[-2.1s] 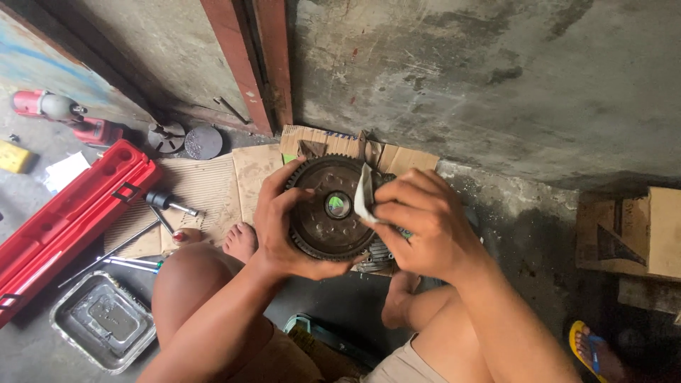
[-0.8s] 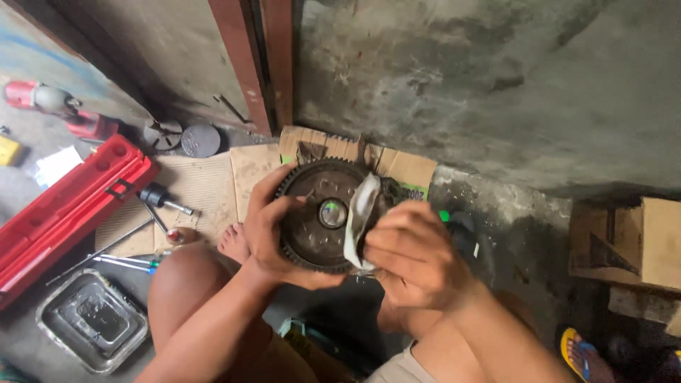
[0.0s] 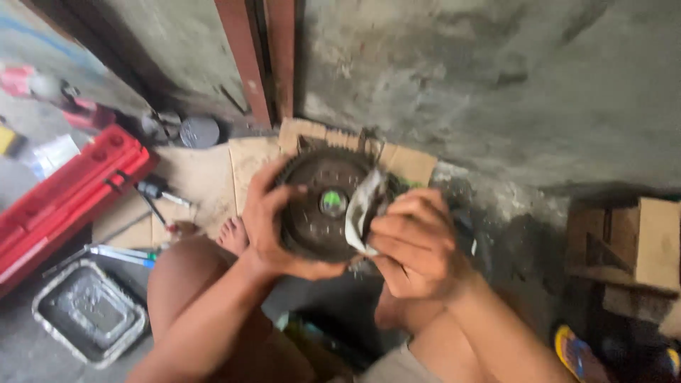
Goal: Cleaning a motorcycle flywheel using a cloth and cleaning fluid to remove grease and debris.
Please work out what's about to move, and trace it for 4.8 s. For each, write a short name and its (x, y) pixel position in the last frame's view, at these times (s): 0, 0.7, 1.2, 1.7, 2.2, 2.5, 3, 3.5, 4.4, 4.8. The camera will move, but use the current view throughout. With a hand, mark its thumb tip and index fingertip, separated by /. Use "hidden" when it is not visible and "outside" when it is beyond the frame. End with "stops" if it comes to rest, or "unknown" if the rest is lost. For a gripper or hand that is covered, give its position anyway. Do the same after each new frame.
toothed metal flywheel: (332, 203) (329, 215) (330, 222) (324, 218) (335, 243) (337, 240) (337, 229) (334, 233) (328, 228) (331, 226)
stained cleaning cloth: (363, 211) (430, 183) (415, 193) (385, 185) (425, 186) (397, 199) (382, 214) (390, 203) (390, 229) (371, 243)
left hand: (352, 247)/(298, 186) (346, 269)/(289, 205) (342, 259)/(296, 210) (327, 262)/(291, 209) (309, 261)/(301, 226) (323, 281)/(305, 226) (350, 281)/(302, 210) (337, 273)/(292, 218) (341, 281)/(288, 210) (344, 279)/(290, 211)
right hand: (377, 237)/(375, 237) (462, 176)/(452, 178) (438, 178)/(448, 171) (385, 218)/(373, 193) (435, 179)/(436, 175) (391, 215)/(388, 203) (377, 239)/(375, 239) (395, 223)/(383, 210) (372, 280)/(362, 255) (362, 281)/(331, 269)

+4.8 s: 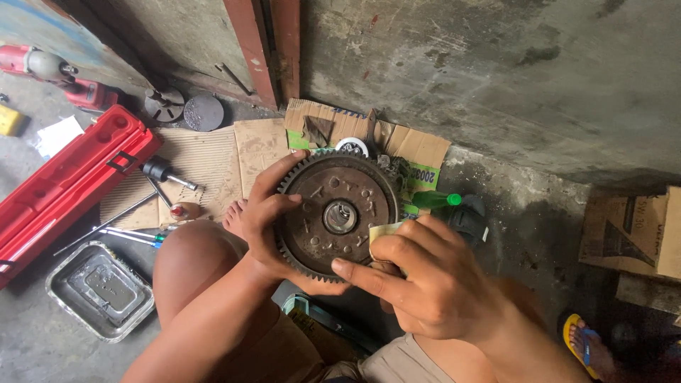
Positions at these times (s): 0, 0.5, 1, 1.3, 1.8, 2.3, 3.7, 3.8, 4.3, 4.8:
toothed metal flywheel: (338, 216) (336, 216) (341, 224) (340, 222) (338, 218) (340, 218) (334, 199) (330, 205) (325, 214) (333, 208)
stained cleaning cloth: (382, 236) (401, 226) (415, 183) (392, 172) (378, 207) (374, 203) (406, 240) (403, 246) (402, 262) (409, 255)
left hand: (351, 272)/(295, 200) (350, 269)/(292, 198) (353, 278)/(298, 206) (354, 277)/(298, 203) (353, 274)/(299, 202) (357, 274)/(297, 201) (251, 239)/(292, 144) (249, 240)/(287, 147) (237, 250)/(285, 155) (296, 249)/(293, 146)
right hand: (372, 276)/(338, 263) (404, 247)/(385, 240) (427, 187)/(443, 184) (390, 216)/(390, 206) (352, 274)/(341, 263) (365, 258)/(354, 252) (376, 263)/(391, 212) (370, 272)/(387, 218) (361, 286)/(390, 251) (367, 277)/(396, 245)

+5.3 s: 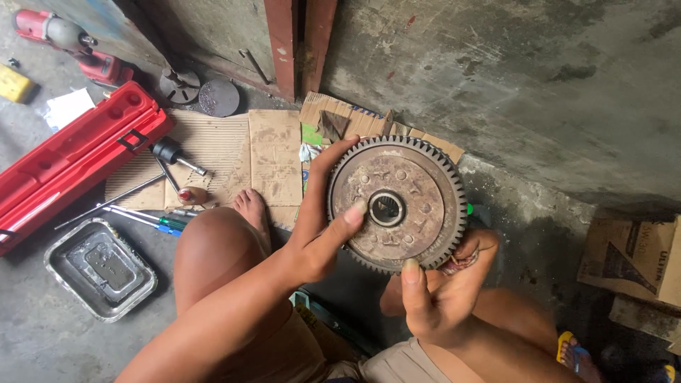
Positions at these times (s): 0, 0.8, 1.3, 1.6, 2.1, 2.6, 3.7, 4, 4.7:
toothed metal flywheel: (394, 205) (397, 201) (393, 203) (390, 203) (390, 199) (393, 198) (378, 190) (364, 193) (370, 191)
stained cleaning cloth: (459, 261) (461, 248) (455, 248) (452, 249) (449, 244) (454, 239) (446, 223) (422, 226) (336, 251)
left hand: (361, 213)/(355, 141) (370, 223)/(355, 141) (366, 214)/(354, 144) (385, 244)/(352, 140) (344, 188)/(355, 142) (365, 203)/(356, 142) (315, 165)/(350, 142) (306, 167)/(337, 141) (291, 162)/(354, 128)
right hand: (417, 271)/(452, 247) (420, 263)/(448, 237) (417, 260)/(442, 237) (416, 262)/(440, 238) (413, 255)/(437, 232) (415, 253)/(436, 227) (408, 240)/(433, 210) (385, 248)/(405, 207) (390, 245)/(393, 202)

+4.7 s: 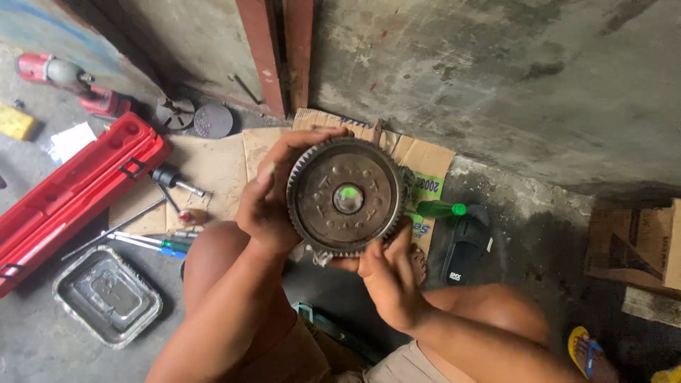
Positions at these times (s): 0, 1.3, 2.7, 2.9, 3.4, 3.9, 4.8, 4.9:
toothed metal flywheel: (347, 197) (319, 185) (347, 197) (348, 212) (360, 220) (361, 222) (365, 228) (365, 228)
stained cleaning cloth: (321, 256) (546, 184) (478, 160) hidden hidden hidden (402, 164) (401, 164)
green plastic bottle: (435, 210) (435, 210) (448, 137) (437, 116) (435, 115) (444, 112) (458, 110) (459, 107)
left hand: (265, 175)/(324, 138) (255, 151)/(319, 133) (286, 161)/(328, 160) (283, 170)/(270, 193) (301, 174)/(348, 177) (304, 172)/(352, 182) (310, 178)/(354, 191) (310, 178)/(354, 190)
right hand: (372, 248)/(374, 206) (525, 148)/(526, 144) (438, 149)/(450, 110) (431, 141)/(405, 105) (420, 152)/(373, 135) (423, 159)/(366, 145) (413, 178)/(362, 146) (411, 192)/(362, 146)

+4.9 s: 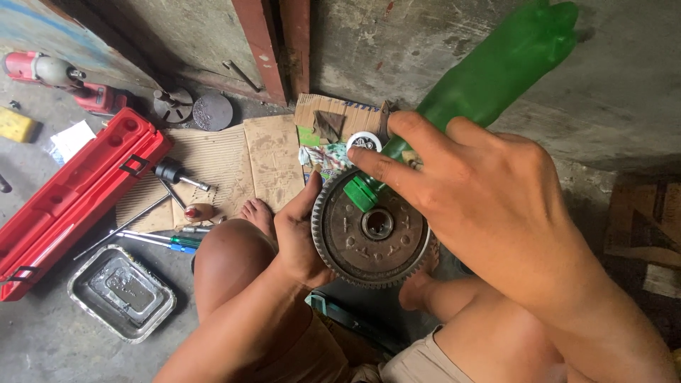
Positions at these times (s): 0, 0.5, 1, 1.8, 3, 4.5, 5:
toothed metal flywheel: (372, 226) (374, 225) (374, 224) (372, 224) (360, 222) (363, 209) (366, 209)
stained cleaning cloth: (411, 160) (407, 159) (457, 155) (522, 149) hidden (363, 164) (357, 172)
green plastic bottle: (475, 90) (481, 82) (484, 76) (466, 136) (443, 195) hidden hidden
left hand: (311, 174)/(359, 185) (312, 174)/(362, 183) (311, 173)/(362, 180) (309, 175)/(365, 182) (301, 175)/(345, 173) (305, 169)/(348, 172) (311, 163)/(354, 165)
right hand: (422, 190)/(366, 141) (419, 210)/(367, 146) (419, 174)/(368, 142) (474, 159)/(472, 116) (449, 204)/(469, 184) (391, 185)/(379, 160) (376, 186)/(369, 178)

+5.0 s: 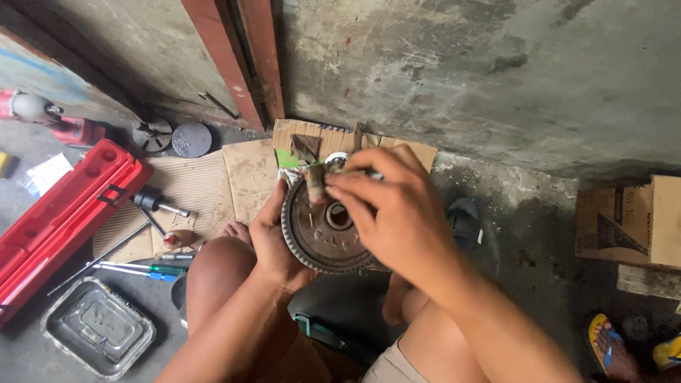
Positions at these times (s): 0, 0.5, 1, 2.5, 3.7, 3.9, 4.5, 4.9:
toothed metal flywheel: (333, 219) (328, 206) (332, 221) (310, 199) (321, 199) stops
stained cleaning cloth: (317, 183) (295, 220) (311, 191) (290, 212) (298, 213) (301, 189) (290, 204) (300, 174)
left hand: (282, 179)/(320, 179) (280, 186)/(312, 192) (281, 191)/(322, 185) (250, 170)/(292, 163) (263, 194)/(304, 150) (262, 189)/(303, 152) (269, 195)/(306, 144) (264, 194)/(306, 146)
right hand: (335, 195)/(327, 188) (306, 237)/(305, 220) (326, 204)/(318, 201) (304, 211)/(300, 212) (304, 213)/(307, 217) (306, 192)/(310, 197) (301, 200)/(303, 204) (302, 183)/(307, 176)

